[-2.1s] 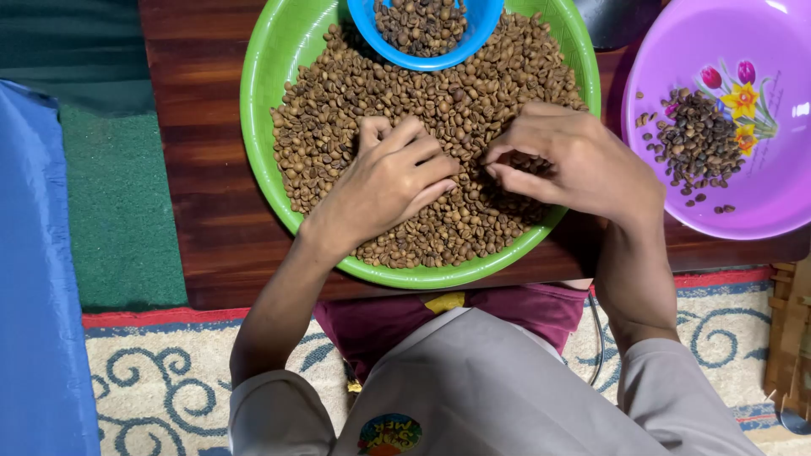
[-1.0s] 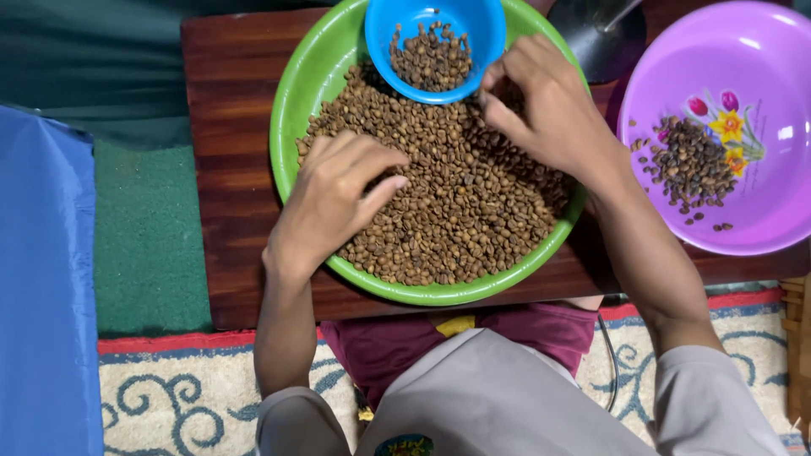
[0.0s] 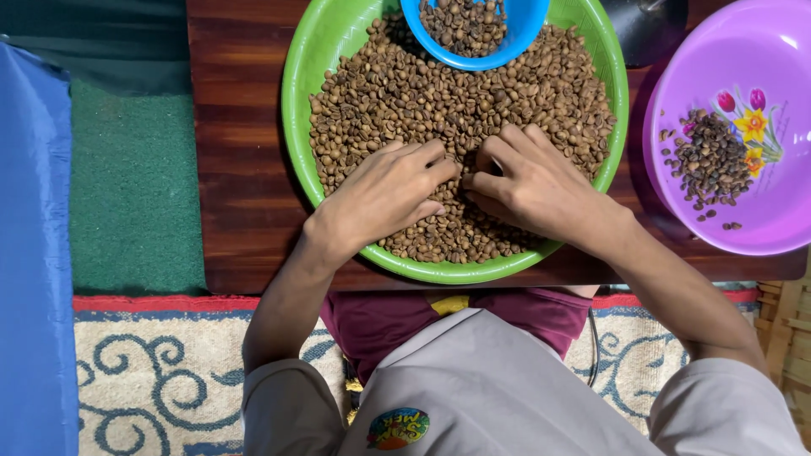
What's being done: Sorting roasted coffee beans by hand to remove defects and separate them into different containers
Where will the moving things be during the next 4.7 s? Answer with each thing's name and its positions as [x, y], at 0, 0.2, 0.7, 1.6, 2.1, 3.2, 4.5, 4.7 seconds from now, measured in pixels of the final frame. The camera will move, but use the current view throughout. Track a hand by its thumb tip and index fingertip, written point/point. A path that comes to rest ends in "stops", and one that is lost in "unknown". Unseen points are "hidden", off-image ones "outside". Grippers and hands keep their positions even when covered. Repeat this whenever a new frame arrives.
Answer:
left hand: [441, 208]/[455, 171] [440, 207]/[455, 171] [435, 169]/[436, 154] [403, 216]/[387, 189] [384, 165]/[379, 149] [410, 180]/[431, 160] [427, 176]/[442, 166] [426, 177]/[453, 137]
right hand: [492, 184]/[479, 181] [489, 191]/[475, 188] [500, 156]/[495, 148] [510, 78]/[502, 92] [496, 68]/[476, 62] [490, 181]/[476, 178] [501, 176]/[479, 163] [504, 189]/[477, 159]

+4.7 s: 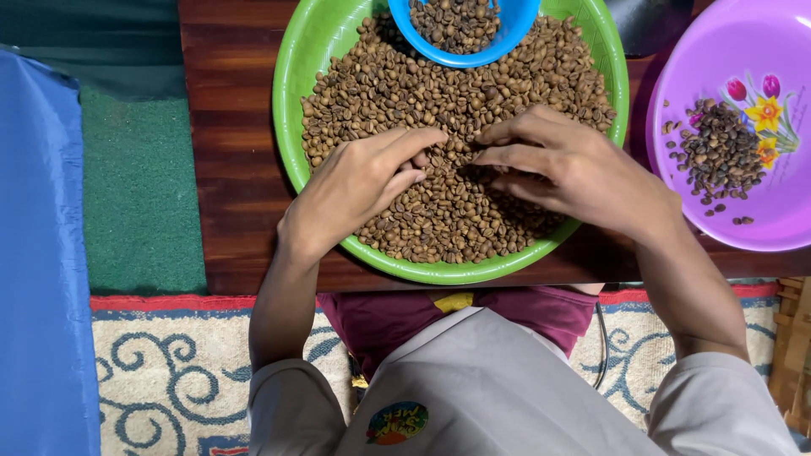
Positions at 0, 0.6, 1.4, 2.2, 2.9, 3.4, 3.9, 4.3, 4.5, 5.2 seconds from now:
left hand: [417, 177]/[442, 136] [405, 159]/[409, 155] [444, 168]/[445, 133] [435, 176]/[432, 159] [441, 178]/[437, 169] [440, 215]/[439, 184] [430, 204]/[433, 175] [453, 227]/[453, 191] [446, 235]/[453, 195] [456, 244]/[463, 214]
right hand: [496, 188]/[466, 158] [463, 175]/[442, 167] [472, 136]/[456, 102] [489, 171]/[488, 152] [500, 182]/[512, 175] [479, 193]/[477, 174] [463, 176]/[453, 156] [501, 186]/[492, 156] [505, 229]/[507, 193] [483, 236]/[484, 221]

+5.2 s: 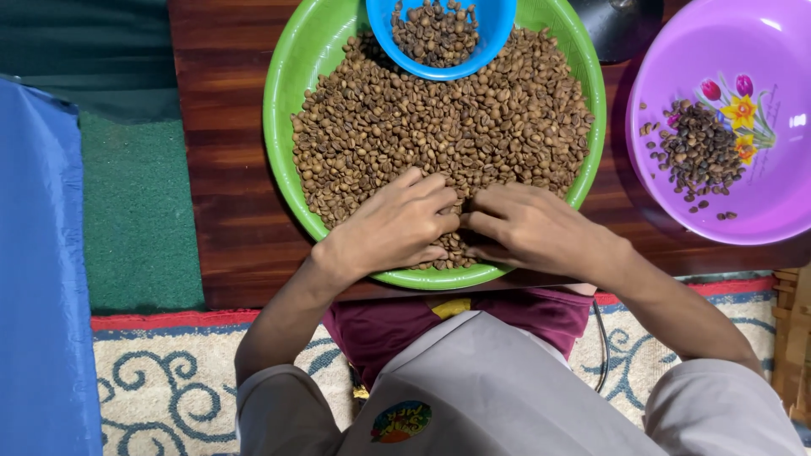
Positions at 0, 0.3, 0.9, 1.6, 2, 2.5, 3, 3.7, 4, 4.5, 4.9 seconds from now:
left hand: [447, 251]/[453, 222] [442, 221]/[442, 208] [427, 191]/[422, 188] [422, 176]/[425, 168] [414, 166]/[420, 162] [407, 159]/[409, 158] [398, 150]/[415, 140] [417, 161]/[437, 150] [422, 167]/[440, 157] [426, 174]/[442, 156] [433, 183]/[445, 167]
right hand: [473, 243]/[473, 228] [477, 185]/[482, 184] [469, 202]/[463, 186] [482, 187]/[489, 184] [480, 176]/[476, 167] [451, 190]/[460, 176] [452, 182]/[450, 177] [472, 169]/[469, 159] [477, 172]/[470, 161] stops

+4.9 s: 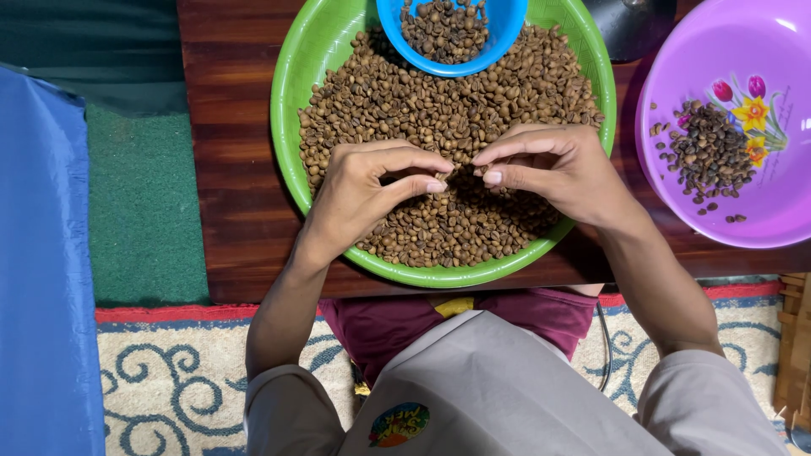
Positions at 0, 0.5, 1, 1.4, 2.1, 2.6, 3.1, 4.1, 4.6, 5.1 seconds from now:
left hand: [442, 180]/[453, 164] [440, 178]/[439, 158] [420, 163]/[422, 160] [411, 174]/[409, 173] [413, 207]/[422, 173] [418, 171]/[427, 165] [420, 191]/[429, 162] [384, 172]/[399, 157] [403, 173]/[406, 156] [420, 173]/[418, 160]
right hand: [487, 174]/[476, 158] [490, 95]/[491, 102] [476, 138]/[477, 139] [463, 179]/[461, 163] [464, 152]/[454, 141] [487, 177]/[475, 150] [461, 185]/[448, 157] [438, 168]/[423, 157] [458, 145]/[441, 133] [461, 184]/[451, 162]

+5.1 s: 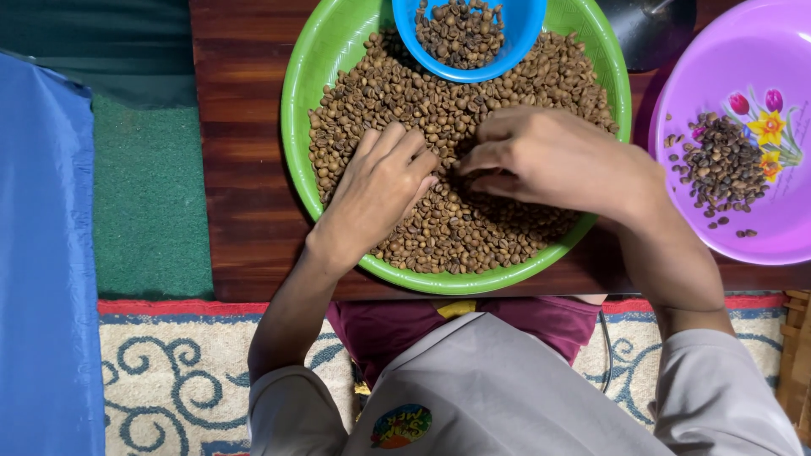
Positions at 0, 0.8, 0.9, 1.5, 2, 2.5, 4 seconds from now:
left hand: [431, 178]/[429, 164] [433, 172]/[437, 163] [430, 175]/[434, 165] [428, 183]/[424, 172] [432, 161]/[430, 158] [417, 146]/[421, 127] [393, 126]/[402, 113]
right hand: [473, 191]/[463, 168] [466, 193]/[460, 188] [464, 193]/[461, 186] [497, 171]/[488, 149] [497, 163]/[486, 156] [479, 125]/[465, 104] [460, 155]/[456, 145]

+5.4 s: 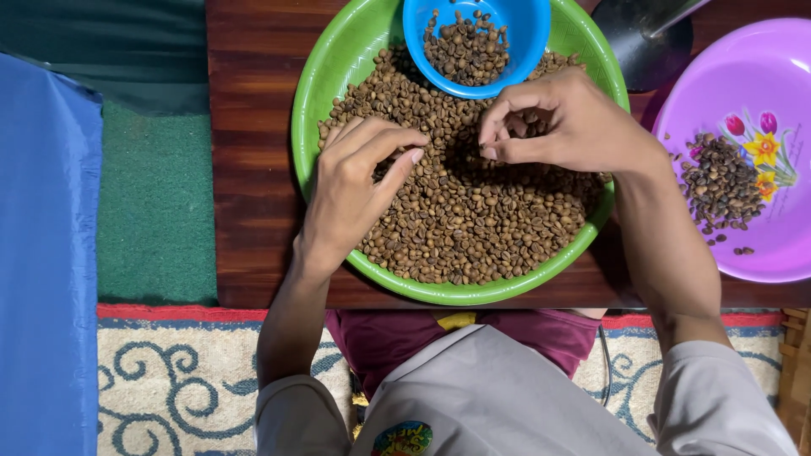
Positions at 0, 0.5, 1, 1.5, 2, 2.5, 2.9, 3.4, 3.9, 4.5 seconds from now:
dark coffee bean: hidden hidden hidden hidden [476, 157] [497, 71] hidden hidden hidden hidden
left hand: [420, 151]/[424, 140] [422, 153]/[427, 139] [421, 153]/[426, 139] [418, 151]/[423, 139] [425, 156]/[430, 145] [430, 166]/[436, 152] [422, 156]/[426, 143] [388, 136]/[393, 126] [390, 142]/[401, 133] [389, 135]/[395, 128]
right hand: [487, 152]/[486, 152] [489, 141]/[484, 142] [461, 192]/[452, 170] [474, 153]/[473, 150] [485, 159]/[475, 155] [505, 68]/[496, 67] [493, 111]/[487, 97] [456, 149]/[441, 120] [473, 155]/[469, 137] [442, 160]/[442, 152]

